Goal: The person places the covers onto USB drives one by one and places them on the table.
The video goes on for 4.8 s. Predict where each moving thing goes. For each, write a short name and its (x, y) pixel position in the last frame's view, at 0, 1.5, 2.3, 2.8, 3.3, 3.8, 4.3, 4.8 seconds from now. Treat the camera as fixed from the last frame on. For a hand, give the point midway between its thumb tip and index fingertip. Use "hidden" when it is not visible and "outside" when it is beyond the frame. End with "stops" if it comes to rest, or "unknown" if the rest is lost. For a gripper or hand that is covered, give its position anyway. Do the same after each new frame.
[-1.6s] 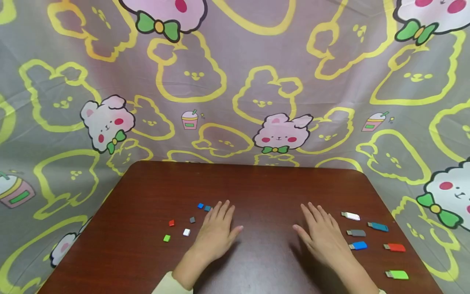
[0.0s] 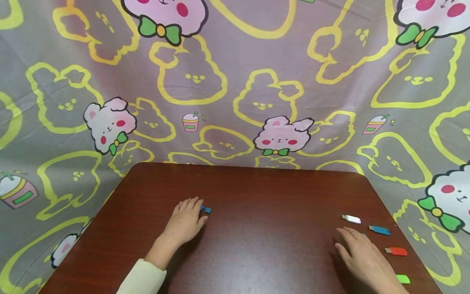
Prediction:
blue USB cap: (203, 208) (201, 208) (202, 207) (201, 207) (203, 206) (208, 208) (217, 215) (223, 218)
blue USB drive: hidden (357, 250) (358, 250) (358, 251) (353, 249) (343, 248) (337, 248) (330, 245)
left hand: (204, 210) (201, 209) (202, 210) (201, 210) (201, 210) (208, 212) (218, 217) (225, 220)
right hand: (337, 239) (356, 257) (355, 252) (356, 254) (351, 252) (342, 252) (333, 251) (328, 250)

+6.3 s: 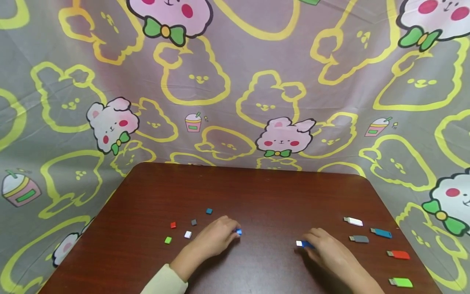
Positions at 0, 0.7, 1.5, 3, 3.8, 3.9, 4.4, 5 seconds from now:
blue USB cap: (239, 232) (246, 235) (253, 238) (260, 242) (261, 242) (261, 242) (262, 241) (261, 237)
blue USB drive: (305, 244) (293, 241) (280, 241) (271, 242) (270, 242) (270, 242) (270, 241) (268, 237)
left hand: (240, 235) (247, 238) (253, 240) (259, 245) (261, 243) (262, 244) (263, 243) (263, 239)
right hand: (303, 246) (290, 244) (278, 243) (270, 244) (269, 243) (269, 243) (269, 243) (268, 239)

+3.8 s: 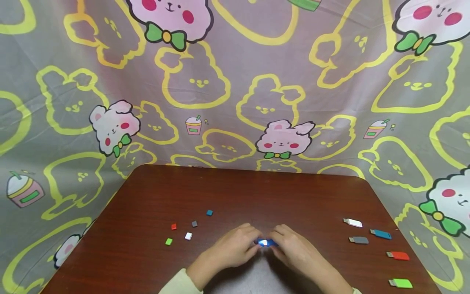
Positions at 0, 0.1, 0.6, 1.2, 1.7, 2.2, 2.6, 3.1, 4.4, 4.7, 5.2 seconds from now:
left hand: (261, 244) (262, 244) (263, 243) (263, 240) (262, 239) (263, 239) (263, 239) (262, 241) (259, 242) (254, 239) (241, 229)
right hand: (269, 244) (269, 244) (269, 243) (268, 239) (266, 238) (267, 240) (268, 241) (268, 241) (271, 254) (271, 254) (278, 249)

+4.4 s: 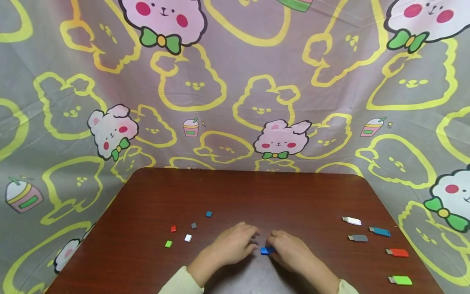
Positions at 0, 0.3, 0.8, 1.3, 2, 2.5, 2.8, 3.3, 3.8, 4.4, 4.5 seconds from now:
left hand: (258, 242) (253, 239) (240, 229) (227, 221) (219, 217) (215, 216) (213, 215) (211, 216) stops
right hand: (270, 254) (271, 254) (277, 249) (297, 241) (313, 239) (328, 237) (339, 236) (347, 234) (361, 234) (370, 233) (371, 233)

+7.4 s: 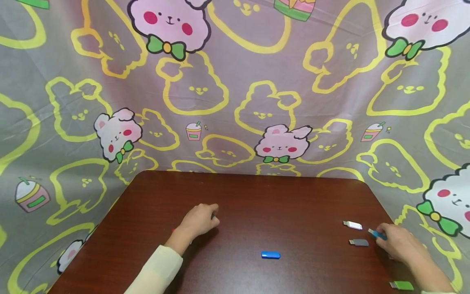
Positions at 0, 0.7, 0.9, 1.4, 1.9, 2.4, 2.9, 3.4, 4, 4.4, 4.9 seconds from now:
teal USB cap: (213, 214) (220, 218) (219, 216) (224, 219) (231, 222) (233, 224) (241, 227) (247, 230) (251, 232) (253, 234) (256, 237)
teal USB drive: (378, 234) (361, 232) (357, 233) (347, 232) (331, 232) (321, 231) (308, 231) (296, 233) (287, 235) (281, 236) (277, 238)
left hand: (213, 220) (222, 220) (221, 220) (225, 221) (231, 225) (234, 227) (242, 230) (248, 232) (252, 234) (255, 237) (257, 240)
right hand: (379, 240) (360, 235) (356, 234) (345, 235) (330, 235) (321, 234) (307, 233) (295, 235) (286, 237) (280, 238) (275, 240)

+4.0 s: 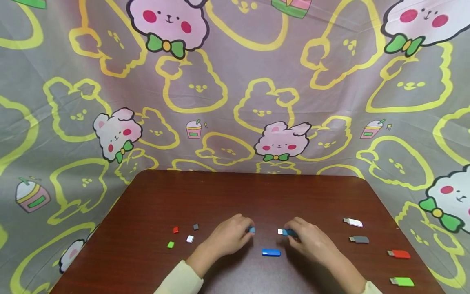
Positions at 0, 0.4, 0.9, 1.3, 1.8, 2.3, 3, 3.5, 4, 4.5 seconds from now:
teal USB cap: (251, 230) (254, 232) (257, 235) (258, 236) (260, 237) (260, 238) (262, 239) (261, 238) (262, 242) (262, 250)
teal USB drive: (288, 233) (282, 234) (277, 236) (275, 236) (273, 237) (272, 238) (271, 239) (269, 239) (269, 243) (271, 251)
left hand: (252, 232) (255, 235) (258, 238) (259, 238) (261, 239) (261, 239) (263, 240) (263, 240) (262, 243) (262, 255)
right hand: (287, 235) (281, 236) (276, 238) (274, 239) (272, 240) (270, 241) (269, 242) (268, 243) (266, 245) (271, 254)

